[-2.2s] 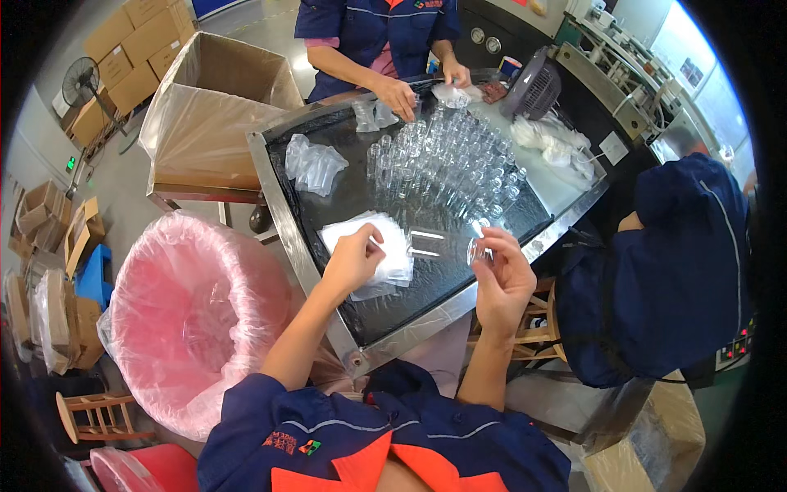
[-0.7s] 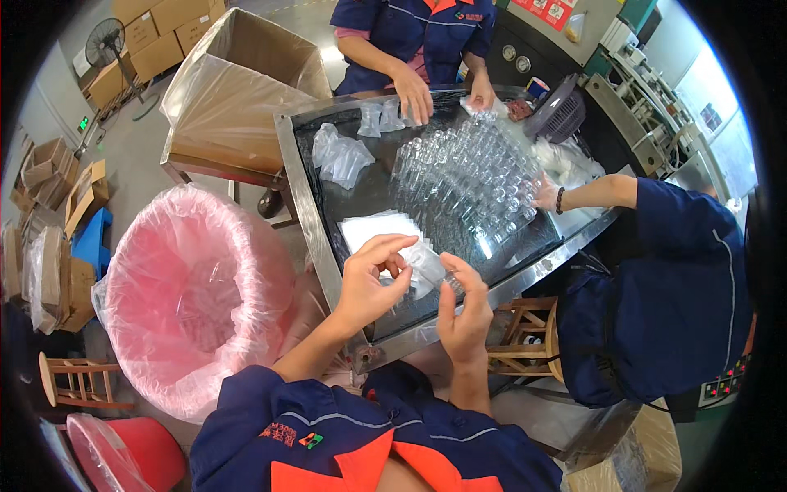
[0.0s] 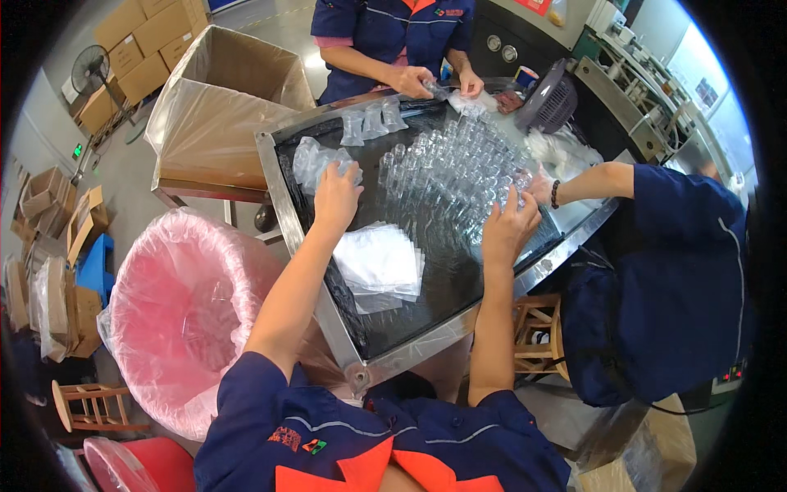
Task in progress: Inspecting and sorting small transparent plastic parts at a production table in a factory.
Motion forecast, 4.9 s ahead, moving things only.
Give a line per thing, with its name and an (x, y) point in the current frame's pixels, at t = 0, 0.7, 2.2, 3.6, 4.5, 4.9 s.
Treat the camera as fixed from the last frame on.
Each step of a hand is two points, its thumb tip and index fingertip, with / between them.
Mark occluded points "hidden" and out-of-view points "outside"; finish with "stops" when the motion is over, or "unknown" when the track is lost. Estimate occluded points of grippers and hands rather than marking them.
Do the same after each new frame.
clear plastic bottle: (341, 170) (331, 185) stops
clear plastic bottle: (513, 212) (464, 241) (397, 248) (359, 196) stops
clear plastic bottle: hidden hidden hidden (446, 298) (425, 293) (423, 306)
small plastic bag: (341, 170) (331, 185) stops
small plastic bag: hidden (387, 254) (389, 251) (359, 196) stops
small plastic bag: hidden hidden hidden (382, 264) (385, 281) (399, 292)
left hand: (361, 190)/(357, 163) (395, 260)/(385, 247) (394, 270)/(400, 228) (385, 273)/(380, 265) (389, 297)/(392, 259) (397, 297)/(406, 262)
right hand: (500, 207)/(512, 193) (487, 254)/(497, 239) (409, 256)/(407, 242) (480, 304)/(492, 287) (474, 293)/(467, 282) (473, 294)/(464, 282)

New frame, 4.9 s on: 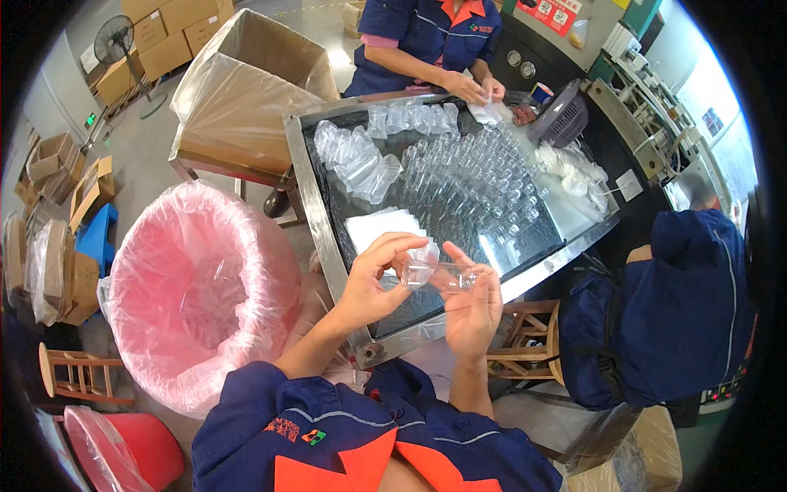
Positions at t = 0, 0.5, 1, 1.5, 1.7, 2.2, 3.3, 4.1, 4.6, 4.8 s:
clear plastic bottle: (440, 276) (409, 268) (391, 171) (381, 185) stops
clear plastic bottle: hidden hidden (525, 207) (500, 223) (498, 241) (450, 239) (470, 256) (437, 260) (449, 261) (456, 262)
small plastic bag: (418, 262) (409, 268) (391, 171) (381, 185) stops
left hand: (409, 275)/(422, 241) (408, 280)/(425, 247) (400, 198)/(400, 170) (398, 228)/(392, 211) (394, 231)/(395, 221) (396, 257)/(392, 253) (396, 260)/(391, 258) (392, 257)/(391, 252) stops
right hand: (482, 275)/(473, 264) (430, 270)/(434, 256) (510, 204)/(521, 196) (512, 214)/(516, 206) (512, 225)/(517, 217) (472, 255)/(480, 240) (493, 274)/(473, 271) (457, 299)/(475, 282) (461, 298)/(488, 286) (466, 299)/(492, 283)

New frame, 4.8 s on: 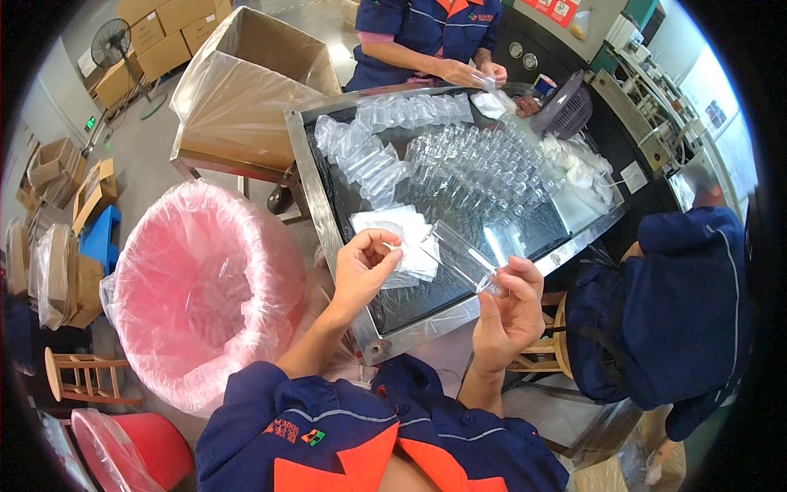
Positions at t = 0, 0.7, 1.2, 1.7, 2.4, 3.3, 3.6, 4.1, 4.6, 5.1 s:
clear plastic bottle: (464, 257) (466, 260) (467, 262) (441, 261) (384, 208) (381, 180) hidden hidden hidden hidden
small plastic bag: (405, 242) (408, 247) (410, 248) (422, 221) (382, 208) (381, 180) hidden hidden hidden hidden
left hand: (399, 254)/(396, 242) (406, 268)/(404, 243) (403, 270)/(401, 247) (422, 267)/(420, 232) (384, 229)/(383, 183) (370, 151)/(363, 125) (378, 173)/(380, 142) (356, 145)/(350, 121) (368, 141)/(351, 128) (370, 118)/(354, 116)
right hand: (474, 295)/(501, 278) (479, 298)/(507, 280) (481, 299)/(509, 287) (487, 270)/(473, 264) (390, 220)/(389, 207) (380, 220)/(390, 183) (385, 220)/(392, 186) (390, 219)/(396, 185) stops

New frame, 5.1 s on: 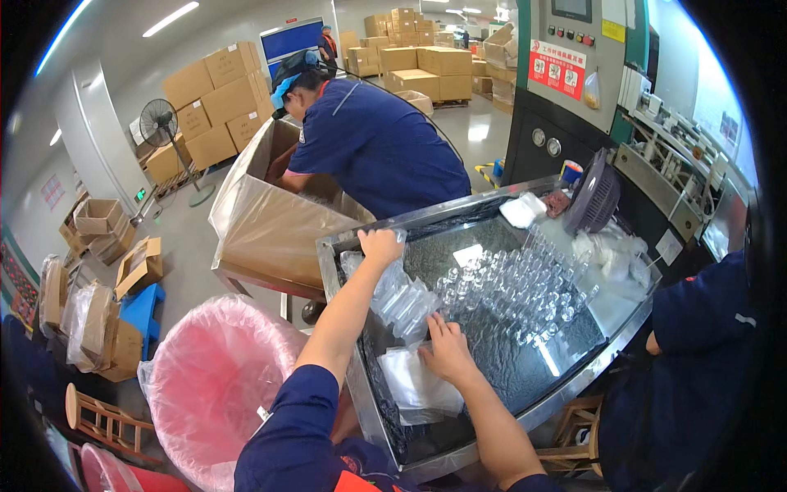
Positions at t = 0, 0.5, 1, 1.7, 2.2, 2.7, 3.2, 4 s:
bunch of bagged clear bottles: (397, 296) (404, 291) (396, 297) (392, 295) (385, 279) (392, 275) (385, 272) (385, 272)
clear plastic bottle: hidden hidden hidden hidden hidden hidden (509, 307) (476, 328)
left hand: (406, 245)/(391, 242) (400, 248)/(391, 257) (408, 287)/(403, 264) (430, 348)/(440, 309) (435, 317)/(434, 288) (442, 306)/(432, 273) (431, 366)/(420, 352) (439, 394)/(434, 390)
right hand: (425, 352)/(434, 317) (431, 348)/(440, 315) (426, 344)/(433, 314) (440, 340)/(438, 319) (438, 341)/(437, 319) (439, 338)/(435, 323) (507, 306)/(506, 298) (462, 325)/(471, 315)

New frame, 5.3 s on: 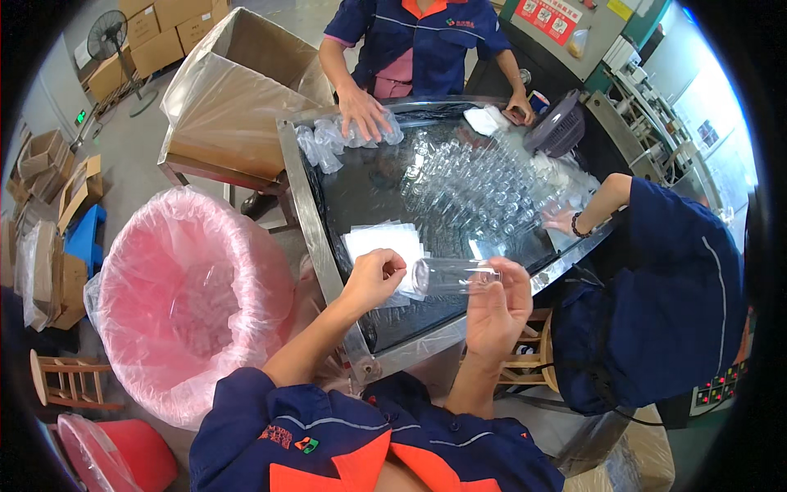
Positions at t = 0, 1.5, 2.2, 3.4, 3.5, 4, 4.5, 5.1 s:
clear plastic bottle: (455, 277) (420, 270) (412, 249) (329, 181) stops
clear plastic bottle: hidden hidden hidden (511, 227) (510, 229) (492, 259) (471, 257) (466, 266)
small plastic bag: (396, 261) (404, 265) (408, 249) (329, 181) stops
left hand: (399, 270)/(398, 268) (406, 278)/(405, 251) (407, 277)/(413, 235) (412, 243)/(413, 232) (413, 242)/(413, 232) (410, 243)/(415, 238) (401, 264)/(400, 258) (398, 267)/(396, 260)
right hand: (487, 285)/(498, 268) (454, 279)/(449, 269) (425, 265)/(424, 253) (508, 222)/(512, 218) (508, 222)/(511, 219) (498, 253)/(505, 247) (480, 270)/(486, 263) (484, 289)/(502, 270)

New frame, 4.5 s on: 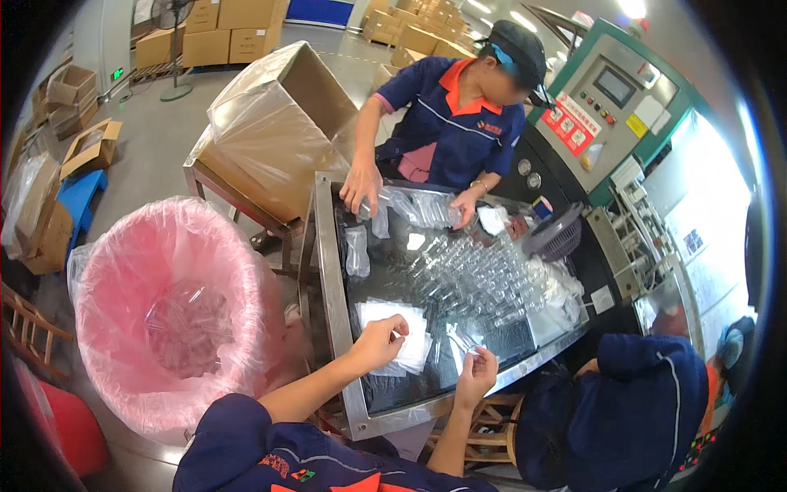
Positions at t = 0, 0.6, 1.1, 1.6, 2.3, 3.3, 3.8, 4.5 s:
clear plastic bottle: (357, 251) (357, 251) (357, 251) (357, 251) (357, 251) (357, 251) (357, 251) (346, 221)
clear plastic bottle: (465, 343) (473, 353) (472, 363) (476, 374) (465, 378) (428, 313) (412, 252) (368, 227)
clear plastic bottle: hidden hidden hidden hidden hidden hidden (474, 271) (468, 289)
small plastic bag: (357, 251) (357, 251) (357, 251) (357, 251) (357, 251) (357, 251) (357, 251) (346, 221)
small plastic bag: (400, 332) (409, 331) (413, 336) (407, 334) (407, 333) (424, 313) (412, 252) (368, 227)
left hand: (405, 340)/(406, 335) (401, 342)/(402, 336) (402, 338)/(402, 334) (410, 328)/(408, 323) (391, 332)/(390, 327) (423, 339)/(436, 308) (403, 270)/(408, 249) (380, 242)/(370, 226)
right hand: (471, 356)/(477, 351) (478, 373)/(497, 359) (479, 384)/(499, 370) (485, 382)/(482, 361) (461, 377)/(457, 364) (421, 334)/(424, 321) (466, 279)/(471, 268) (467, 286)/(471, 282)

